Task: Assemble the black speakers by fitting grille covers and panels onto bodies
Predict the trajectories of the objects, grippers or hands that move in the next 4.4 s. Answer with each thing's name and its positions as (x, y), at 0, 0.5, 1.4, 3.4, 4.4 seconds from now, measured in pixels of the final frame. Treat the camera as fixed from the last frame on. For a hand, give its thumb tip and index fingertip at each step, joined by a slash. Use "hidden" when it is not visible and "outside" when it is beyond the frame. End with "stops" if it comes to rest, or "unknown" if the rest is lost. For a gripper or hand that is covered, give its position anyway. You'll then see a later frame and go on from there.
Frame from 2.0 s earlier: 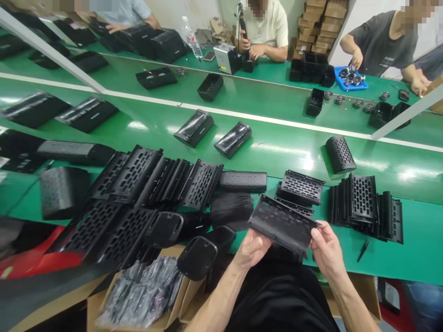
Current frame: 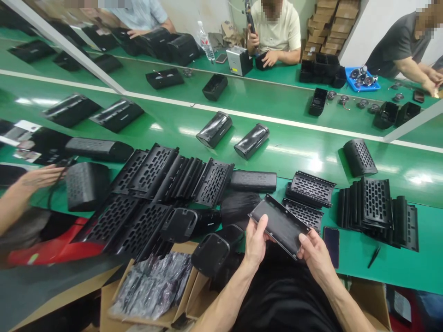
black perforated grille cover: (280, 226) (277, 228) (278, 234) (258, 207) (287, 216)
black speaker body: (252, 141) (252, 141) (252, 141) (328, 160) (265, 235)
left hand: (266, 214)/(266, 213) (257, 209)/(278, 211) (263, 212)/(277, 210) (245, 195)/(278, 194) (271, 187)/(304, 185)
right hand: (299, 233)/(305, 239) (295, 235)/(299, 216) (282, 234)/(272, 220) (357, 156)/(310, 160) (300, 212)/(313, 169)

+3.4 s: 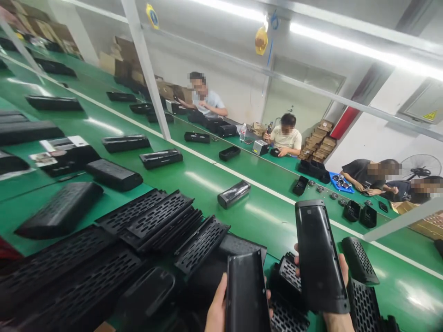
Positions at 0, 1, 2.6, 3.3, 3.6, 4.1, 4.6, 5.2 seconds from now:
black perforated grille cover: (246, 293) (281, 310) outside outside outside hidden hidden outside
black speaker body: (320, 255) (278, 318) (307, 330) (304, 328) (303, 331) outside outside outside
left hand: (237, 272)/(269, 279) (267, 268)/(297, 274) (256, 289)/(276, 248) outside/(267, 270) outside/(267, 275) outside/(264, 267) outside/(266, 268) outside/(262, 291)
right hand: (341, 254)/(303, 246) (292, 311)/(306, 257) (327, 329)/(321, 280) outside/(338, 297) outside/(337, 295) outside/(335, 314) outside/(339, 316) outside/(332, 326)

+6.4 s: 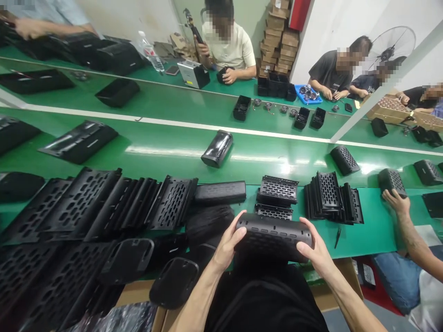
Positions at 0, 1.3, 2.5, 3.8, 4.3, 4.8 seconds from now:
black perforated grille cover: (273, 242) (299, 152) stops
black speaker body: (273, 231) (297, 155) stops
black perforated grille cover: (274, 211) (274, 211) (268, 217) (271, 225) stops
black mesh fabric sheet: hidden hidden (269, 217) (270, 228) stops
left hand: (243, 228)/(246, 211) (232, 241)/(238, 243) (233, 247)/(229, 234) (249, 217)/(246, 225) (247, 220)/(246, 224) (247, 228)/(247, 219)
right hand: (299, 241)/(299, 218) (296, 151)/(298, 152) (279, 213)/(282, 213) (289, 215)/(293, 217) (290, 212)/(293, 216) (292, 213)/(295, 213)

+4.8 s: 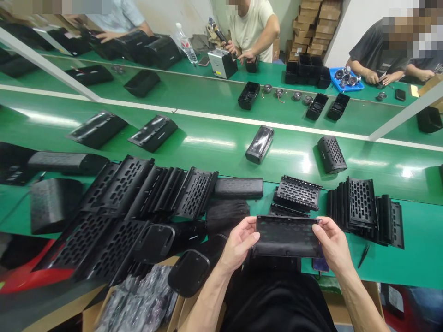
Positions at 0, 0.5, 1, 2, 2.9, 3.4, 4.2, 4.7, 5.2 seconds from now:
black speaker body: (260, 144) (260, 144) (260, 144) (260, 144) (272, 144) (285, 121) (300, 227) (283, 230) (287, 232)
black perforated grille cover: (286, 236) (287, 235) (288, 233) (289, 223) (257, 251) (258, 245) (261, 234) (253, 237) (257, 240)
black mesh fabric sheet: (286, 237) (288, 236) (288, 234) (290, 223) (261, 251) (263, 243) (268, 229) hidden hidden
left hand: (260, 234)/(262, 222) (259, 238)/(261, 219) (260, 240)/(262, 219) (265, 225)/(267, 214) (241, 238)/(268, 234) unknown
right hand: (313, 224)/(315, 223) (319, 222)/(318, 220) (319, 220)/(319, 218) (315, 211)/(315, 209) (262, 140)/(269, 140) (292, 115)/(286, 120) (308, 231)/(317, 189) (286, 233)/(297, 186) (289, 233)/(301, 186)

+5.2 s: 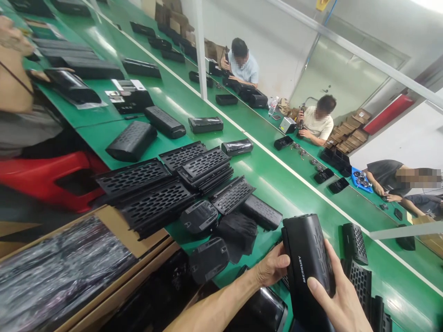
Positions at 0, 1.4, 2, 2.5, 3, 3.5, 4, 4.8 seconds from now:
black speaker body: (309, 270) (331, 261) (337, 267) (315, 262) (318, 266) (316, 272) (318, 282) (318, 286)
black perforated grille cover: (288, 263) (336, 246) (318, 266) (305, 281) (305, 287) (302, 292) (304, 304) (303, 310)
left hand: (289, 257)/(306, 242) (296, 253)/(309, 205) (293, 246)/(305, 234) (293, 263)/(287, 225) (288, 261)/(287, 227) (286, 263)/(287, 232) (290, 281)/(289, 239) (284, 285)/(287, 244)
right hand: (312, 272)/(326, 240) (332, 297)/(355, 275) (312, 277)/(335, 241) (314, 282)/(332, 243) (329, 293)/(339, 264) (325, 299)/(336, 274) (330, 309)/(337, 284) unknown

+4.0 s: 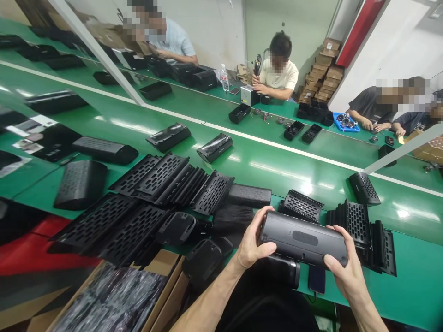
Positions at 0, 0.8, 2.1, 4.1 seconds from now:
black speaker body: (303, 240) (303, 245) (299, 277) hidden
black perforated grille cover: (300, 259) (300, 265) (306, 269) hidden
left hand: (276, 249)/(273, 209) (276, 253)/(276, 214) (283, 275)/(282, 229) outside/(362, 311)

